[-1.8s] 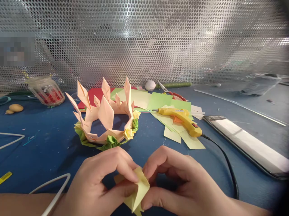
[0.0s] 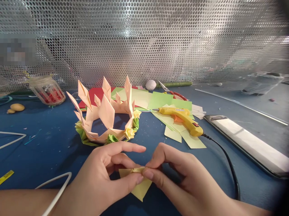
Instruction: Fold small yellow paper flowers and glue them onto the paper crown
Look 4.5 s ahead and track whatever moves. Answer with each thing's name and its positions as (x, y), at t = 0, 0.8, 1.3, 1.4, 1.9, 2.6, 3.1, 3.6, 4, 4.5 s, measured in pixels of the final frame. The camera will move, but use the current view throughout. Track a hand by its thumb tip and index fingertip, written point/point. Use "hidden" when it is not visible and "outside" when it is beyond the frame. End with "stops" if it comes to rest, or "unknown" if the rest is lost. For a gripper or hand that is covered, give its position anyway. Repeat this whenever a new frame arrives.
folded yellow paper: (138, 181) (140, 162) (141, 158) (141, 157) (140, 160) (140, 160) (137, 164) (137, 165) (135, 164) (136, 168)
left hand: (146, 171)/(146, 151) (141, 157)/(138, 147) (144, 151)/(137, 151) (146, 145)/(139, 145) (141, 159)/(136, 156) (142, 158)/(138, 149) (138, 173)/(141, 155) (142, 173)/(139, 162) (141, 168)/(139, 163) (140, 172)/(140, 168)
right hand: (143, 166)/(153, 181) (141, 163)/(147, 173) (143, 161)/(146, 156) (146, 158)/(147, 155) (144, 164)/(147, 161) (145, 162)/(148, 159) (143, 166)/(144, 161) (140, 168)/(145, 178) (135, 168)/(149, 171) (133, 180)/(156, 177)

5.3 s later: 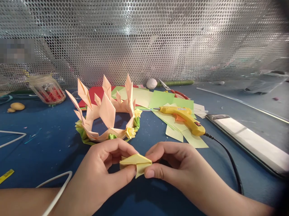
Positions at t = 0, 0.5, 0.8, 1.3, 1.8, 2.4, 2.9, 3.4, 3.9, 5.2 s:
folded yellow paper: (138, 164) (138, 163) (137, 160) (137, 158) (138, 159) (139, 162) (138, 166) (136, 162) (140, 166) (138, 175)
left hand: (136, 168)/(139, 165) (139, 171)/(142, 162) (143, 165)/(141, 159) (141, 161)/(139, 159) (144, 162)/(140, 158) (143, 164)/(141, 161) (143, 169)/(145, 160) (139, 155)/(144, 148) (145, 165)/(149, 153) (141, 171)/(146, 162)
right hand: (136, 177)/(148, 168) (136, 177)/(150, 168) (137, 176)/(149, 169) (140, 164)/(143, 167) (140, 164)/(145, 169) (140, 164)/(143, 171) (141, 161)/(144, 173) (142, 168)/(144, 172) (148, 155)/(147, 164) (145, 164)/(148, 183)

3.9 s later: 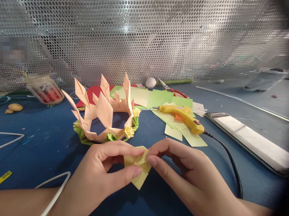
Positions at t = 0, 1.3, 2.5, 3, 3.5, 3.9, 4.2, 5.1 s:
folded yellow paper: (138, 166) (137, 174) (136, 154) (136, 155) (137, 156) (136, 159) (140, 162) (138, 171)
left hand: (144, 165)/(147, 153) (139, 170)/(144, 162) (139, 151)/(148, 162) (146, 166)/(141, 166) (144, 158)/(146, 163) (146, 175)/(142, 168) (147, 165)/(146, 171) (151, 178)/(149, 188)
right hand: (146, 154)/(146, 164) (143, 163)/(146, 182) (151, 159)/(144, 170) (147, 169)/(149, 182) (141, 157)/(141, 173) (145, 159)/(144, 172) (147, 164)/(149, 171) (155, 171)/(150, 181)

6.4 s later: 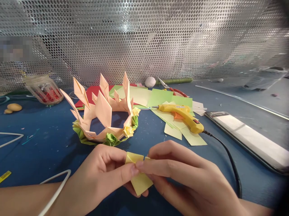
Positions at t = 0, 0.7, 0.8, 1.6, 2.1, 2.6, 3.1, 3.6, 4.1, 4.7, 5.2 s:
folded yellow paper: (140, 174) (141, 172) (141, 169) (142, 163) (145, 164) (143, 164) (146, 179) (143, 174) (139, 164) (140, 167) (139, 168)
left hand: (149, 168)/(151, 191) (145, 160)/(149, 184) (143, 165)/(144, 185) (140, 173)/(139, 175) (139, 160)/(145, 186) (143, 171)/(141, 172) (145, 180)/(140, 186) (146, 174)/(142, 156) (144, 167)/(139, 171) (143, 169)/(143, 178) (146, 158)/(142, 163)
right hand: (149, 171)/(133, 169) (144, 168)/(150, 175) (143, 167)/(148, 163) (143, 160)/(150, 163) (145, 158)/(161, 151) (142, 162)/(151, 163) (145, 177)/(150, 186) (142, 172)/(141, 178) (147, 166)/(147, 149) (146, 163)/(145, 165) (146, 166)/(149, 169)

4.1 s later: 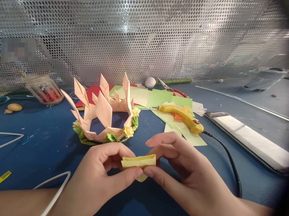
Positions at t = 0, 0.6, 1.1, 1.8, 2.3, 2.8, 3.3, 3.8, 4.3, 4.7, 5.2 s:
folded yellow paper: (140, 164) (140, 168) (140, 168) (140, 166) (139, 170) (140, 170) (138, 171) (140, 170) (140, 169) stops
left hand: (144, 167)/(139, 171) (144, 169)/(143, 179) (146, 158)/(142, 163) (145, 170)/(142, 175) (144, 177)/(143, 186) (139, 175)/(145, 184) (137, 174)/(144, 182) (141, 173)/(140, 180) (142, 169)/(136, 181) (143, 165)/(141, 177) (138, 157)/(137, 174)
right hand: (147, 166)/(147, 150) (146, 163)/(145, 165) (146, 166)/(149, 169) (149, 161)/(143, 162) (147, 168)/(150, 171) (155, 168)/(153, 180) (149, 167)/(144, 172) (161, 161)/(149, 173) (145, 162)/(142, 158) (143, 163)/(142, 157) (149, 164)/(141, 172)

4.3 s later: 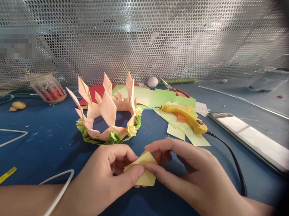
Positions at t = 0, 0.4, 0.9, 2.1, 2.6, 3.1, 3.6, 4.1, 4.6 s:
folded yellow paper: (144, 168) (144, 166) (142, 167) (148, 168) (142, 172) (144, 170) (143, 162) (145, 159) (146, 164)
left hand: (146, 168)/(140, 180) (147, 164)/(145, 176) (143, 156)/(142, 173) (148, 166)/(137, 180) (152, 150)/(147, 152) (151, 167)/(139, 162) (141, 149)/(131, 147) (141, 153)/(146, 155) (153, 155)/(152, 147)
right hand: (149, 161)/(146, 156) (147, 161)/(146, 155) (154, 163)/(146, 171) (151, 160)/(157, 159) (152, 167)/(150, 175) (143, 180)/(147, 179) (144, 185)/(141, 168) (144, 177)/(149, 173) (147, 164)/(152, 173)

